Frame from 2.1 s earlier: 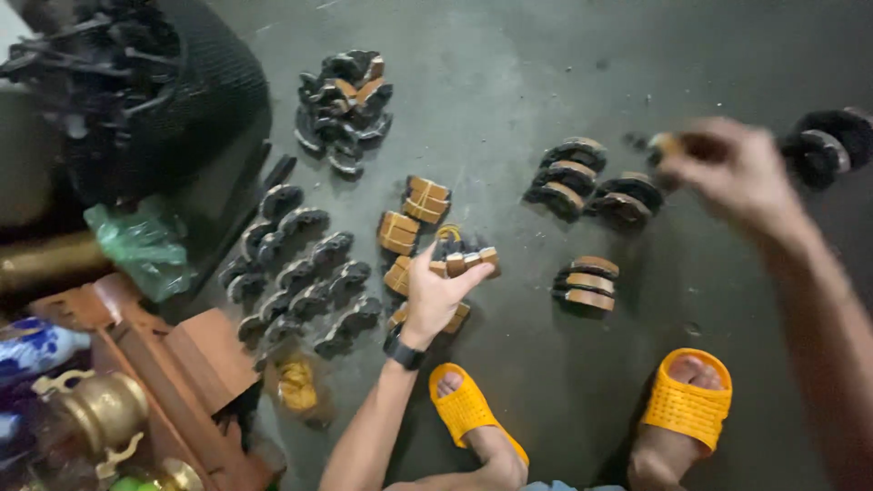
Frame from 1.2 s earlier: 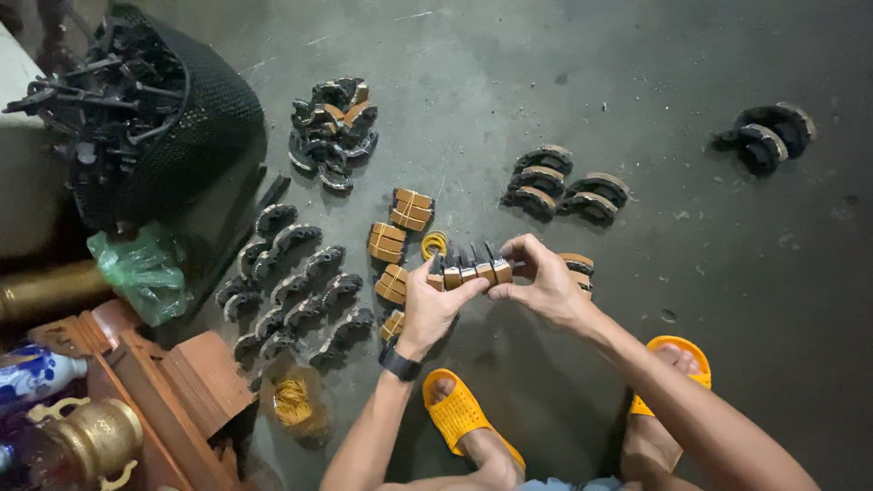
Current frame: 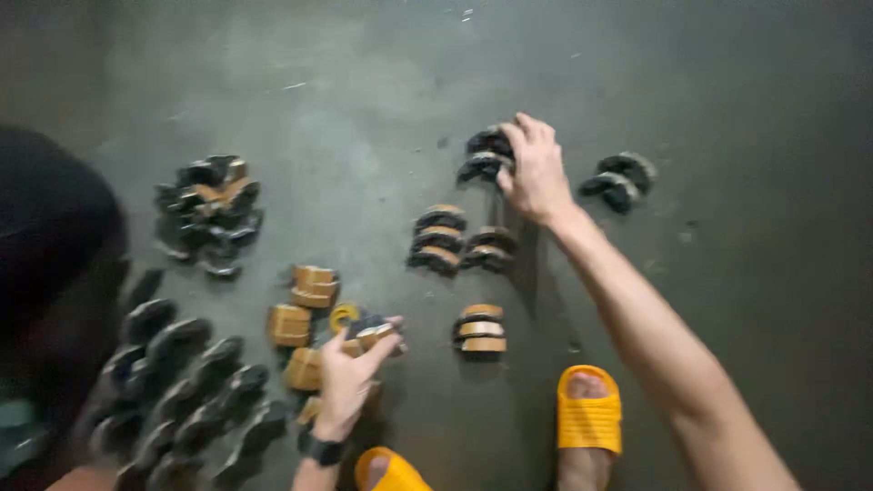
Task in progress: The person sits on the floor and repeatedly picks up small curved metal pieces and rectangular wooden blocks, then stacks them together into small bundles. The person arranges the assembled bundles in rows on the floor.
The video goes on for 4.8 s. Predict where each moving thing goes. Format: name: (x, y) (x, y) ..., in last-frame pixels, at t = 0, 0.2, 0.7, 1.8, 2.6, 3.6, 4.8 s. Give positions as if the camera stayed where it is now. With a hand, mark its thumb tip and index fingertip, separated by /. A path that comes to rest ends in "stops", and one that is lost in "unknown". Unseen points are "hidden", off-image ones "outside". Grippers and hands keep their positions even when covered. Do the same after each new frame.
stack of curved brake shoes: (368, 336) (352, 348) (337, 374) (351, 362) (361, 355) (335, 372) (316, 396)
curved brake shoe: (610, 190) (599, 179) (527, 240) (385, 353) (393, 341) (364, 356) (335, 390)
curved brake shoe: (629, 168) (629, 168) (629, 168) (629, 168) (419, 328) (379, 347) (357, 372)
curved brake shoe: hidden hidden hidden hidden hidden (307, 380) (275, 430)
left hand: (391, 343)/(390, 325) (381, 347)/(379, 329) (386, 351)/(387, 333) (391, 359)/(369, 340) (400, 353)/(380, 331) (373, 370)/(349, 359) (343, 415)/(313, 405)
right hand: (506, 176)/(503, 125) (590, 178)/(599, 149) (533, 249)/(545, 225) (544, 195)/(542, 170) (408, 359)/(419, 304) (381, 372)/(375, 337) (353, 406)/(350, 374)

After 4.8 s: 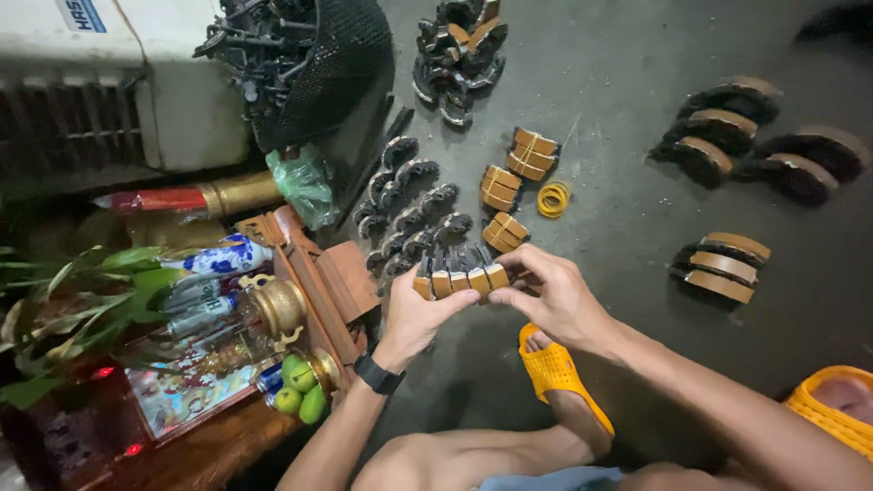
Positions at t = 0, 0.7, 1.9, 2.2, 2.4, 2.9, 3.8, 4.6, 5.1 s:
stack of curved brake shoes: (447, 280) (447, 269) (490, 261) (657, 201) outside outside outside stops
curved brake shoe: (496, 274) (578, 222) (572, 223) (572, 223) (572, 223) (572, 223) (568, 193) (567, 239) (570, 239)
curved brake shoe: (423, 285) (422, 279) (458, 263) (595, 212) (673, 199) (512, 203) (529, 215) (553, 239) (555, 237)
left hand: (480, 301)/(458, 280) (494, 279)/(471, 262) (496, 248)/(494, 251) (643, 210)/(642, 222) (736, 221)/(730, 196) (531, 209)/(546, 190) (554, 220)/(554, 199) (588, 243)/(584, 240) (581, 243)/(583, 228)
right hand: (490, 298)/(498, 269) (564, 237)/(569, 213) (523, 262)/(524, 232) (615, 232)/(659, 156) (852, 189)/outside outside (588, 214)/(601, 174) (576, 254)/(585, 221) (585, 261)/(584, 229)

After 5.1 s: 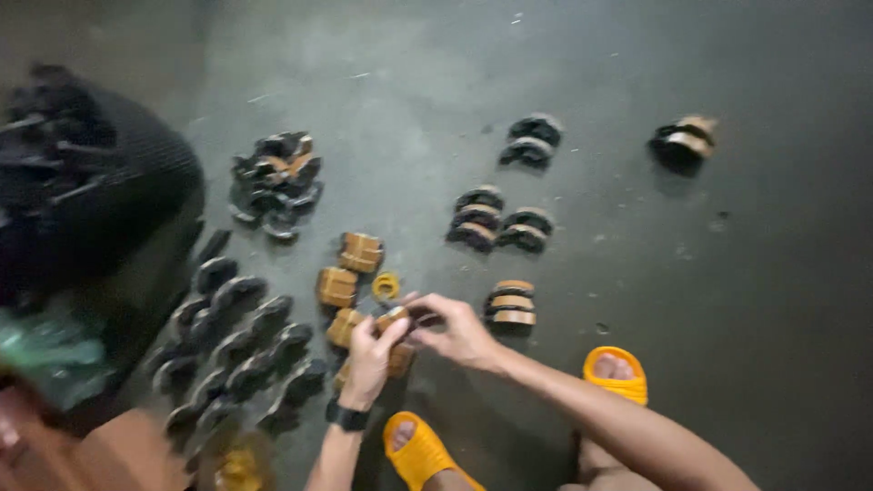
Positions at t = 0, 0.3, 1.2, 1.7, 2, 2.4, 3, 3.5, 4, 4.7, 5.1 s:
curved brake shoe: (398, 316) (424, 312) (615, 140) stops
curved brake shoe: (385, 322) (408, 309) (600, 160) stops
stack of tan-lined brake shoes: (511, 304) (511, 304) (511, 304) (483, 302) (470, 287) (357, 346) (359, 327) (371, 309) (387, 313) (409, 299) (399, 292)
left hand: (404, 326)/(402, 314) (416, 317)/(423, 307) (417, 303)/(420, 288) (438, 294)/(442, 286) (443, 284)/(431, 272) (398, 286)/(407, 308) (415, 297)/(409, 325) (417, 308)/(412, 288) (433, 318)/(430, 293) (383, 282)/(429, 304) (441, 304)/(429, 292)
right hand: (412, 337)/(406, 309) (419, 351)/(420, 294) (565, 216)/(561, 192) (514, 321)/(505, 279) (489, 292)/(497, 261) (413, 326)/(409, 292) (431, 313)/(434, 275) (422, 317)/(423, 280) (424, 329)/(418, 299) (404, 343)/(423, 281) (418, 332)/(421, 276)

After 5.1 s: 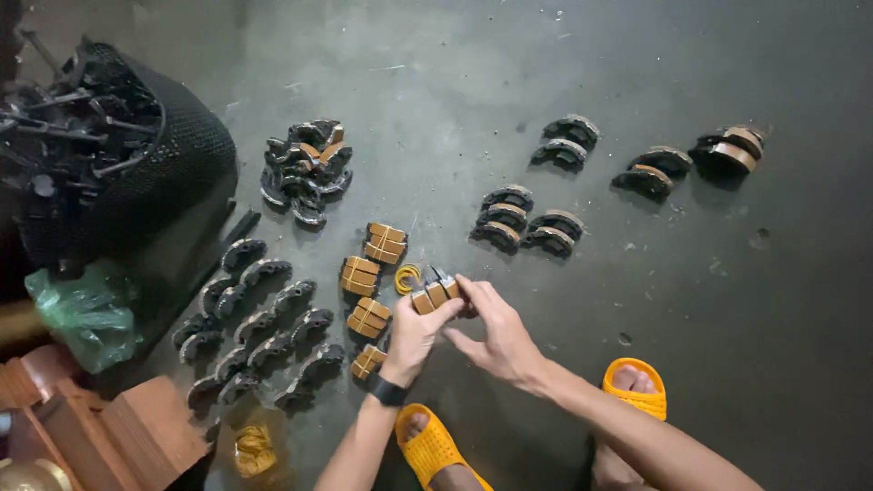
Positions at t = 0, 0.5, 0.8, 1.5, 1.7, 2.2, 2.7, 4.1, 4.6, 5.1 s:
stack of tan-lined brake shoes: (435, 292) (424, 306) (421, 304) (436, 300) (435, 300) (420, 303) (431, 296) (444, 292) stops
curved brake shoe: (548, 240) (549, 233) (538, 263) (459, 302) (459, 301) (442, 305) (451, 301) (464, 298) stops
curved brake shoe: (558, 222) (558, 222) (558, 222) (558, 222) (558, 222) (558, 222) (562, 241) (479, 295) (483, 295) (489, 292)
left hand: (471, 305)/(460, 292) (459, 313)/(443, 300) (459, 309)/(444, 300) (456, 322)/(444, 307) (458, 320)/(445, 306) (446, 317)/(432, 300) (447, 313)/(438, 300) (465, 315)/(453, 296) stops
right hand: (448, 331)/(454, 277) (562, 242)/(563, 231) (536, 283)/(547, 257) (455, 327)/(468, 295) (453, 324)/(465, 292) (491, 275)/(486, 250) (570, 248)/(587, 235) (472, 323)/(478, 297) stops

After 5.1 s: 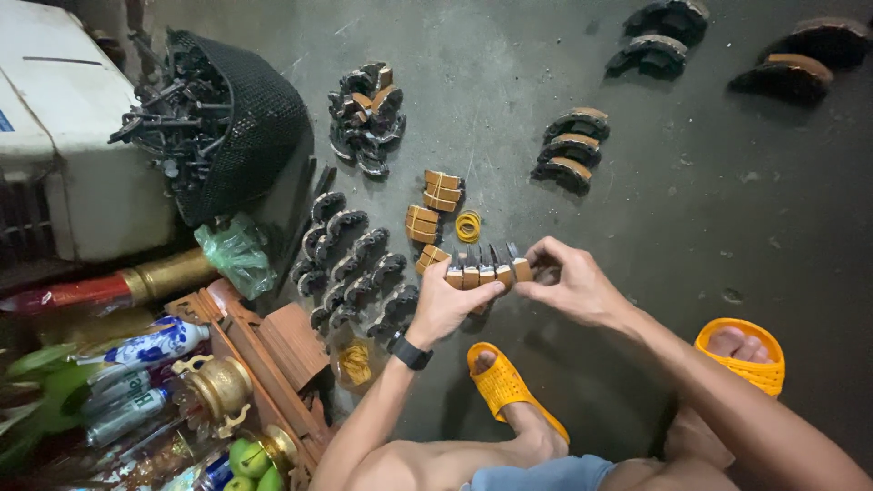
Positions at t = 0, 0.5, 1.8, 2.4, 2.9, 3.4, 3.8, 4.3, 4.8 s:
stack of tan-lined brake shoes: (471, 276) (473, 272) (474, 271) (461, 263) (463, 267) (469, 272) (482, 268) (595, 251) (626, 246)
curved brake shoe: hidden hidden hidden hidden (437, 276) (442, 280) (455, 277) (526, 253) (519, 233)
curved brake shoe: (503, 273) (507, 275) (502, 264) (492, 256) (501, 260) (504, 264) (512, 260) hidden hidden
curved brake shoe: (521, 269) (661, 207) (671, 204) stops
left hand: (500, 294)/(488, 270) (504, 292)/(490, 268) (459, 251)/(473, 263) (476, 260)/(473, 257) (490, 279)/(478, 263) (499, 288)/(487, 268) (500, 275)/(489, 278) (549, 261)/(543, 259) (530, 241)/(520, 248)
right hand: (518, 295)/(531, 267) (633, 227)/(641, 205) (505, 248)/(505, 248) (490, 279)/(491, 232) (500, 293)/(498, 239) (502, 293)/(502, 243) (497, 303)/(511, 236) (574, 279)/(609, 228) (599, 276)/(642, 224)

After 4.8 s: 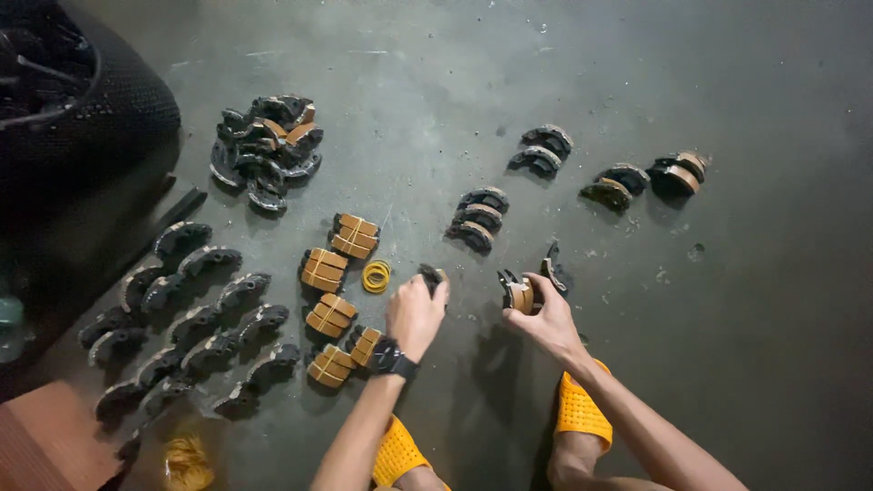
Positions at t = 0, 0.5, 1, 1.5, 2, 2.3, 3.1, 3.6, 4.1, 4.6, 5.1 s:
stack of tan-lined brake shoes: (518, 293) (436, 281) (400, 297) (403, 298) (408, 308) (412, 304) (390, 302) (394, 303) (393, 300) (396, 298) (390, 303)
curved brake shoe: (484, 199) (484, 199) (486, 186) (463, 275) (438, 299) (437, 299) (466, 174) stops
curved brake shoe: (469, 235) (469, 235) (469, 235) (469, 235) (469, 235) (469, 235) (469, 235) (466, 252) (426, 290) (424, 289) (416, 294)
left hand: (446, 285)/(431, 293) (444, 269)/(444, 279) (428, 306)/(416, 282) (438, 303)/(426, 287) (436, 321)/(425, 318) (440, 318)/(430, 307) (436, 298)/(420, 292) (438, 296)/(418, 298) (427, 308)/(411, 299) (429, 302)/(410, 295) (426, 305)/(408, 304)
right hand: (503, 316)/(525, 278) (437, 308)/(444, 264) (502, 188)/(506, 175) (455, 297)/(461, 270) (431, 324)/(444, 296) (432, 322)/(443, 293) (474, 195)/(473, 190) (465, 266)/(473, 251) (428, 307)/(429, 280) (446, 294)/(431, 277) (477, 237)/(481, 229)

